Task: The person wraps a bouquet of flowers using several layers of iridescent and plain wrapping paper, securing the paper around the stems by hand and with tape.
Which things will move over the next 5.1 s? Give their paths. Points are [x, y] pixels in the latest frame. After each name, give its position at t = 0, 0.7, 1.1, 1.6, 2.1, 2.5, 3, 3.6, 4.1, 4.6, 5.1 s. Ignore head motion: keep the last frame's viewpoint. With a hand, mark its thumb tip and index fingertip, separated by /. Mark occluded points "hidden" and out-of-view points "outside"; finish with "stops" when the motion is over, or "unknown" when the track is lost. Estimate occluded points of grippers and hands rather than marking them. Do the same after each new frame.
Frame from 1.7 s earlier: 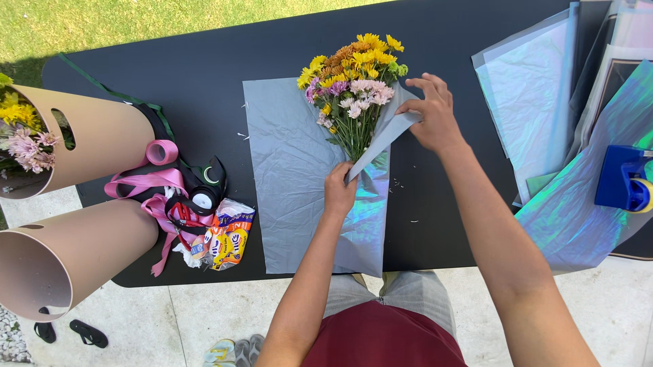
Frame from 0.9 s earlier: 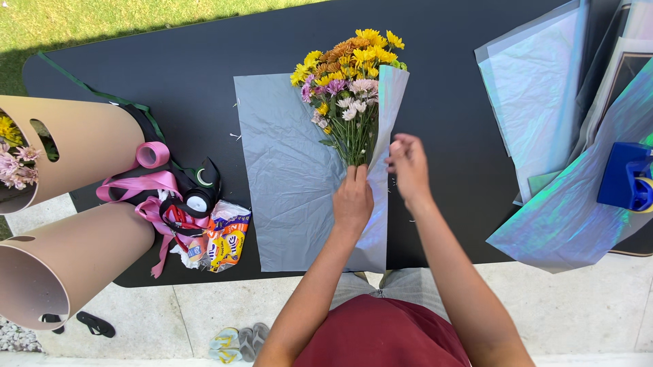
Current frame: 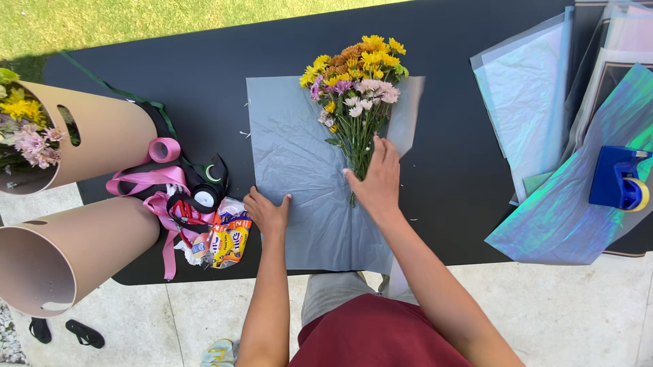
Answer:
bouquet of yellow, orange and pink flowers: [356, 99] [382, 90] [502, 49] [542, 71] [542, 99] [527, 108] [422, 108] [351, 117] [352, 122] [373, 113] [371, 123]
iridescent wrapping sheet with grey back: [335, 175] [335, 180] [317, 189] [254, 232] [358, 207] [363, 170] [373, 151] [362, 157] [361, 160] [369, 161] [372, 167]
left hand: [286, 198]/[253, 188] [282, 204]/[278, 193] [246, 225]/[230, 203] [138, 356]/[100, 313] [446, 230]/[441, 202] [403, 198]/[397, 178] [376, 211]/[352, 189] [330, 204]/[325, 191] [303, 193]/[284, 195] [299, 180]/[292, 180] [296, 191]/[281, 189]
right hand: [346, 174]/[376, 137] [379, 152]/[381, 156] [440, 124]/[440, 120] [492, 152]/[488, 172] [507, 170]/[502, 178] [502, 177]/[495, 183] [407, 169]/[416, 163] [353, 173]/[380, 158] [354, 182]/[361, 175] [367, 174]/[378, 159] [349, 178]/[387, 163]

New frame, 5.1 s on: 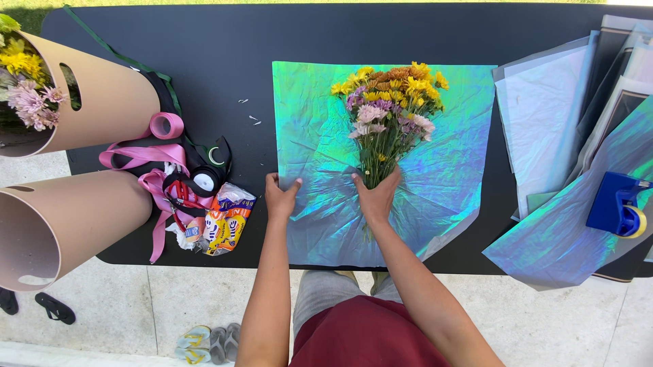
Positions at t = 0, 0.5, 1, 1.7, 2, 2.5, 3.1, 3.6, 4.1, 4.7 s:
iridescent wrapping sheet with grey back: [380, 166] [388, 168] [392, 161] [391, 166] [399, 164] [405, 167] stops
left hand: [300, 182]/[284, 178] [325, 195]/[327, 193] [322, 193]/[326, 195] [322, 196]/[325, 199] [350, 196]/[349, 200] [378, 196]/[375, 182] [351, 182]/[355, 181] [355, 182]/[356, 185] [339, 164]/[333, 159] [312, 108]/[309, 111]
right hand: [357, 174]/[397, 164] [355, 192]/[405, 169] [355, 179]/[368, 172] [375, 176]/[377, 174] [372, 177]/[384, 173] [382, 181]/[390, 168] [375, 217]/[385, 198] [383, 230]/[390, 219] [391, 224]/[397, 205] [379, 196]/[384, 190]

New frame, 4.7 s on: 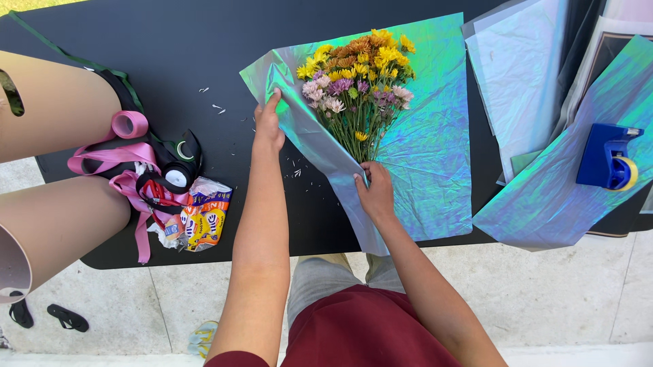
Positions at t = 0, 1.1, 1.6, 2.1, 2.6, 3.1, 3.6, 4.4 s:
left hand: [277, 93]/[275, 96] [247, 51]/[245, 60] [362, 171]/[339, 152] [362, 170]/[342, 147] [366, 169]/[334, 141] [371, 167]/[334, 130] [374, 160]/[334, 135] [379, 159]/[364, 159]
right hand: [356, 176]/[360, 169] [358, 179]/[365, 181] [364, 179]/[377, 151] [366, 177]/[366, 154] [365, 178]/[365, 156] [365, 178]/[362, 159] [356, 195]/[357, 164] [455, 156]/[497, 139]

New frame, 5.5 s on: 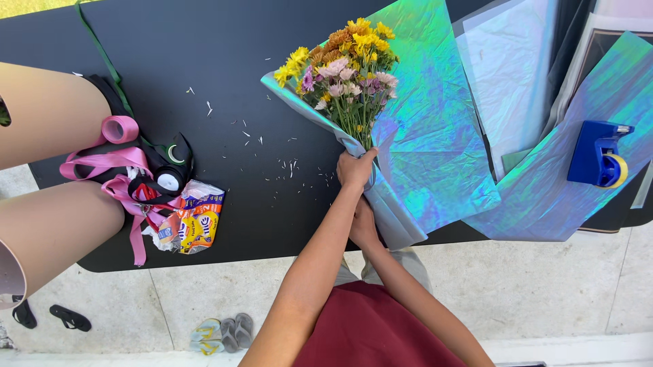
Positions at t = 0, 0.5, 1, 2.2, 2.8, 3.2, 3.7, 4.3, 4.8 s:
bouquet of yellow, orange and pink flowers: [344, 82] [342, 85] [346, 88] [335, 84] [338, 85] [333, 88] [330, 84] [323, 85] [303, 86]
iridescent wrapping sheet with grey back: [388, 133] [382, 132] [378, 140] [370, 139] [369, 140] [367, 140] [366, 136] [363, 138] [355, 135]
left hand: [377, 149]/[358, 152] [367, 153]/[351, 152] [366, 150]/[352, 154] [357, 145]/[351, 154] [368, 156]/[351, 151] [361, 155]/[349, 154] [360, 149]/[348, 152] [357, 151]/[345, 153] [353, 146]/[340, 150]
right hand: [342, 218]/[335, 213] [444, 153]/[482, 139] [403, 190]/[403, 188] [364, 181]/[368, 174] [351, 221]/[351, 216] [355, 218]/[371, 226] [362, 232]/[368, 239] [371, 233]/[373, 241] [363, 242]/[395, 243]

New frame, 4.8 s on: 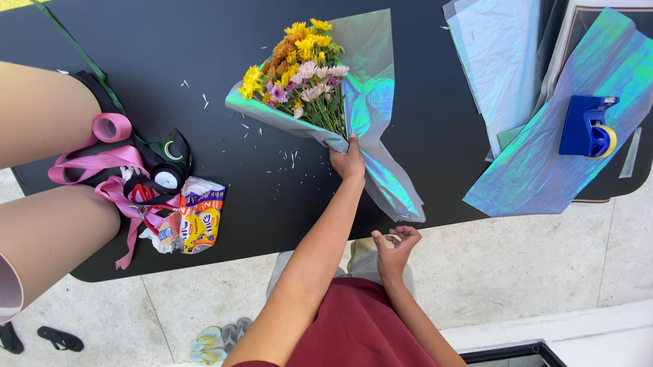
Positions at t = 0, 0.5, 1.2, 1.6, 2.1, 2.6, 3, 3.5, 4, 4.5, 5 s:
bouquet of yellow, orange and pink flowers: [303, 77] [293, 88] [288, 95] [286, 98] [295, 91] [300, 89] [297, 91] [303, 92] [296, 90] [305, 87] [308, 78]
left hand: [357, 135]/[343, 141] [353, 134]/[340, 143] [351, 132]/[341, 140] [350, 139]/[339, 147] [357, 130]/[344, 137] [362, 150]/[341, 147] [362, 147]/[341, 148] [352, 147]/[346, 147] [357, 146]/[343, 160] [352, 140]/[339, 158] [351, 145]/[344, 150]
right hand: [372, 230]/[404, 229] [398, 187]/[428, 201] [406, 227]/[407, 229] [449, 120]/[435, 129] [360, 154]/[361, 155] [371, 132]/[372, 132] [354, 84]/[359, 80] outside/[367, 8] [361, 96]/[363, 88] [374, 73]/[379, 70] [348, 166]/[358, 124]

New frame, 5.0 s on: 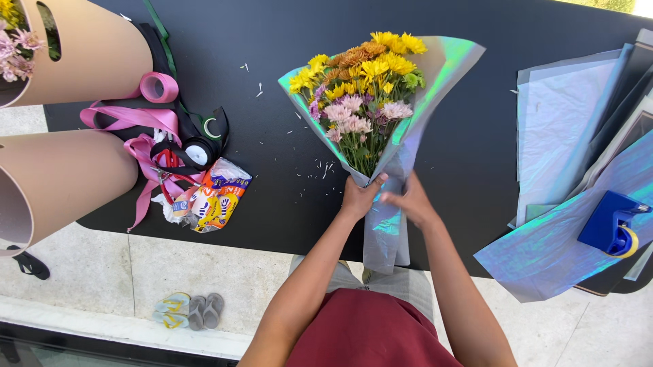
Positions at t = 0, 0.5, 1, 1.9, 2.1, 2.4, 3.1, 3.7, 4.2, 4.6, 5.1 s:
bouquet of yellow, orange and pink flowers: [361, 99] [390, 92] [408, 129] [313, 90] [301, 94] [272, 102] [247, 179] [302, 200] [446, 146] [404, 142] [356, 131]
iridescent wrapping sheet with grey back: [390, 155] [402, 180] [395, 207] [325, 185] [314, 194] [323, 199] [326, 286] [403, 313] [412, 217] [407, 221] [361, 210]
left hand: [384, 176]/[374, 176] [382, 200]/[381, 165] [380, 254]/[380, 236] [309, 253]/[306, 176] [296, 268]/[308, 202] [248, 256]/[279, 226] unknown
right hand: [376, 196]/[396, 157] [466, 204]/[475, 219] [340, 253]/[361, 195] [272, 232]/[299, 179] [265, 230]/[292, 179] [271, 251]/[281, 215] [315, 291]/[335, 248] [375, 300]/[390, 298] [390, 259]/[394, 263] [369, 264]/[365, 248] [334, 271]/[330, 262]

